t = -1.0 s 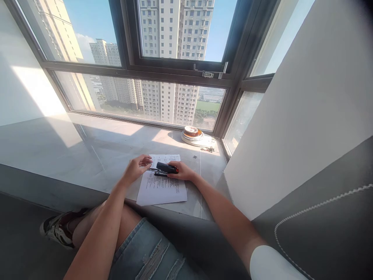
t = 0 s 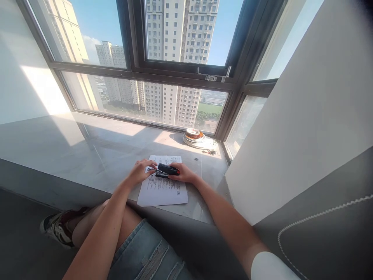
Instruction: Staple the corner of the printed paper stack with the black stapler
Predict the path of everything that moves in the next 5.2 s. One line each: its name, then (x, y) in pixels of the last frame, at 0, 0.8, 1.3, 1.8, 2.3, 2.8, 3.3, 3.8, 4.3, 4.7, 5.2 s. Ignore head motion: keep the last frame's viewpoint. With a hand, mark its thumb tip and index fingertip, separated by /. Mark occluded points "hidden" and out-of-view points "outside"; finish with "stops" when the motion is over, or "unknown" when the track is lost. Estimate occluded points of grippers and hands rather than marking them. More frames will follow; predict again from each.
black stapler: (167, 170) (167, 170) (167, 170) (166, 170) (168, 170) (168, 170) (168, 170) (169, 169) (171, 172) (188, 178) (173, 174)
left hand: (155, 171)/(157, 166) (151, 171)/(153, 166) (148, 169)/(150, 165) (152, 169)/(153, 165) (160, 168)/(158, 165) (156, 170)/(154, 166) (159, 171)/(157, 166) (162, 171)/(160, 165) (153, 163)/(152, 164) (148, 160)/(150, 160) (143, 158)/(145, 157)
right hand: (169, 178)/(166, 171) (169, 178)/(166, 170) (169, 178)/(167, 171) (169, 177)/(167, 171) (168, 176)/(168, 171) (168, 176)/(169, 172) (168, 176)/(169, 172) (169, 175)/(169, 171) (171, 178)/(173, 175) (185, 181)/(187, 179) (192, 162)/(193, 158)

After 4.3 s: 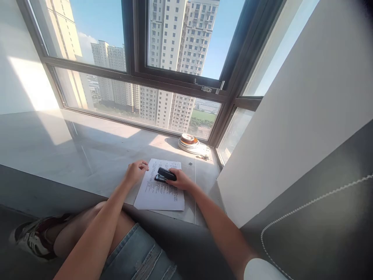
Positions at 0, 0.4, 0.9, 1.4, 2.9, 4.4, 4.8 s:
black stapler: (166, 176) (183, 182) (167, 178) (167, 178) (167, 178) (163, 175) (189, 163)
printed paper stack: (161, 187) (161, 187) (161, 187) (161, 187) (161, 187) (170, 187) (167, 184)
left hand: (149, 166)/(148, 167) (145, 163)/(146, 162) (140, 160)/(141, 160) (122, 158)/(126, 158) (144, 168)/(150, 168) (153, 174)/(155, 172) (153, 174)/(154, 173)
right hand: (166, 181)/(168, 178) (180, 185)/(182, 183) (186, 166)/(187, 163) (161, 164)/(165, 158) (165, 165)/(167, 159) (162, 174)/(162, 166) (190, 162)/(187, 158)

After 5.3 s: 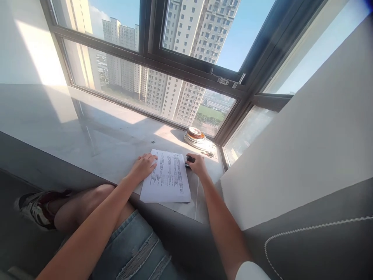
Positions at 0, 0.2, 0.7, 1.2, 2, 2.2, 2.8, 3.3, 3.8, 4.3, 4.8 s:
right hand: (188, 161)/(186, 155) (186, 162)/(184, 157) (185, 156)/(185, 164) (185, 156)/(186, 163) (185, 156)/(187, 164) (185, 156)/(186, 164) (185, 156)/(186, 164) (184, 157)/(185, 164) (181, 159)/(184, 164) (183, 156)/(187, 158) (191, 165)/(195, 161)

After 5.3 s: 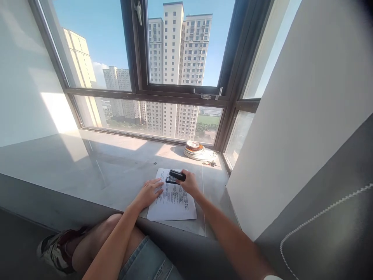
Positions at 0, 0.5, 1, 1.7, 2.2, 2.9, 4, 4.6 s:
black stapler: (176, 177) (172, 183) stops
left hand: (162, 189)/(164, 184) (159, 187)/(162, 182) (158, 188)/(162, 183) (158, 188)/(162, 184) (158, 188)/(162, 184) (151, 180)/(155, 179) (152, 184)/(158, 182) (152, 182)/(158, 181)
right hand: (178, 180)/(181, 178) (173, 188)/(176, 183) (171, 189)/(175, 187) (171, 189)/(174, 187) (171, 189)/(174, 187) (169, 190)/(172, 188) (168, 189)/(169, 184) (180, 174)/(182, 180)

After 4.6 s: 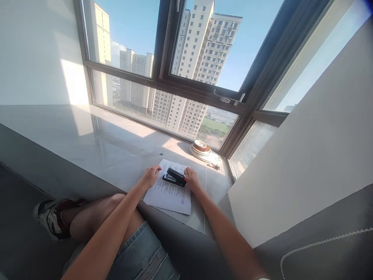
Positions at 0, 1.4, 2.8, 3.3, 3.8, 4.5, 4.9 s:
black stapler: (175, 177) (175, 177) (173, 169) (171, 173) (172, 171) (175, 173) (174, 176)
left hand: (157, 170)/(162, 170) (157, 171)/(162, 171) (152, 161)/(163, 163) (150, 162)/(160, 162) (151, 162)/(160, 164) (152, 163)/(154, 158) (161, 166)/(159, 162)
right hand: (186, 169)/(186, 175) (185, 180)/(178, 177) (178, 174)/(175, 169) (177, 178)/(168, 178) (178, 177)/(170, 175) (175, 178)/(177, 171) (174, 180)/(176, 175)

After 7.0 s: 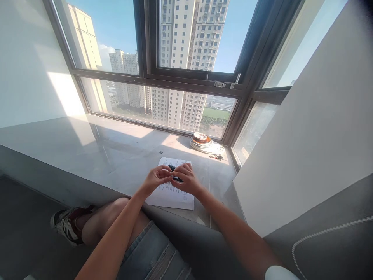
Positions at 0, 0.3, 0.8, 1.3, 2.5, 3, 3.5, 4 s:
thin strip of staples: (170, 174) (171, 174) hidden hidden hidden (202, 159) hidden hidden
left hand: (172, 179)/(171, 172) (172, 176)/(170, 171) (160, 164)/(163, 168) (158, 163)/(162, 167) (158, 155)/(163, 152) (158, 156)/(161, 156) (157, 156)/(157, 157) (148, 160)/(150, 158)
right hand: (170, 179)/(170, 175) (172, 177)/(171, 174) (204, 164)/(205, 163) (205, 165)/(205, 165) (194, 158)/(193, 158) (179, 167)/(177, 163) (175, 176)/(173, 169) (175, 176)/(174, 170)

